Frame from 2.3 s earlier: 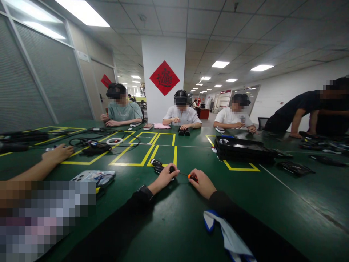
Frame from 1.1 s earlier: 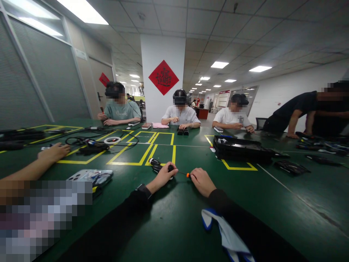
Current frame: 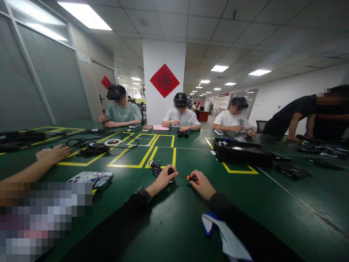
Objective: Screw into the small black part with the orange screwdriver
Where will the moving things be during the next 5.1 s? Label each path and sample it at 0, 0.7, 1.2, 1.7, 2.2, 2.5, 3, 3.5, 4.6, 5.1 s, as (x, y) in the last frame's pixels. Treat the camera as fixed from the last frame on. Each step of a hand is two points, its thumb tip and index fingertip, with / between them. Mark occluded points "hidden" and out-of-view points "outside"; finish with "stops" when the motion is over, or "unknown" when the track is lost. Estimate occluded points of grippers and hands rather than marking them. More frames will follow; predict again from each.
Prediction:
right hand: (192, 182)/(191, 179) (192, 178)/(191, 181) (183, 202)/(177, 197) outside (192, 178)/(189, 180) (191, 180)/(190, 177) (191, 178)/(190, 179) stops

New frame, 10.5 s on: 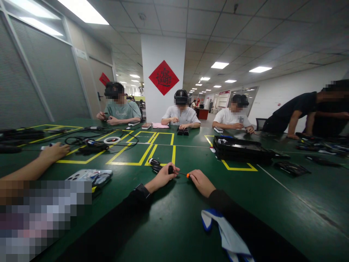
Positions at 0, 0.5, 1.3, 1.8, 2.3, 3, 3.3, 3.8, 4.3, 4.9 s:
small black part with white band: (171, 170) (170, 171) (170, 171) (171, 171) (170, 171) (169, 171) (170, 170) (168, 173) (185, 173) (193, 170)
left hand: (177, 176)/(175, 171) (177, 174)/(176, 171) (178, 174)/(176, 170) (178, 175)/(176, 170) (177, 175)/(177, 170) (177, 173)/(175, 169) (178, 173)/(176, 168) (173, 163)/(174, 160) (183, 169)/(187, 168) (185, 169)/(186, 168)
right hand: (192, 175)/(188, 177) (191, 175)/(189, 178) (191, 178)/(189, 174) (190, 178)/(188, 174) (192, 176)/(189, 175) (194, 176)/(190, 174) (194, 177)/(192, 175) (190, 179)/(186, 171) (187, 178)/(185, 170) (195, 174)/(193, 164)

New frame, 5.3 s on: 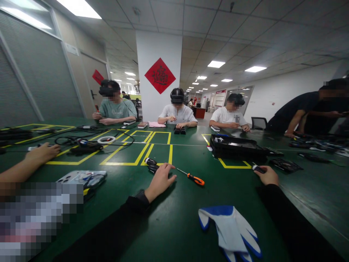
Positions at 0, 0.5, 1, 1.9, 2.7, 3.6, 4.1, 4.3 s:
left hand: (176, 176)/(176, 169) (178, 181)/(174, 171) (175, 174)/(174, 176) (186, 179)/(187, 170) (191, 193)/(192, 176) (190, 193)/(193, 177) stops
right hand: (256, 171)/(260, 168) (260, 171)/(268, 167) (205, 168)/(203, 166) (205, 166)/(202, 165) (269, 172)/(268, 170) stops

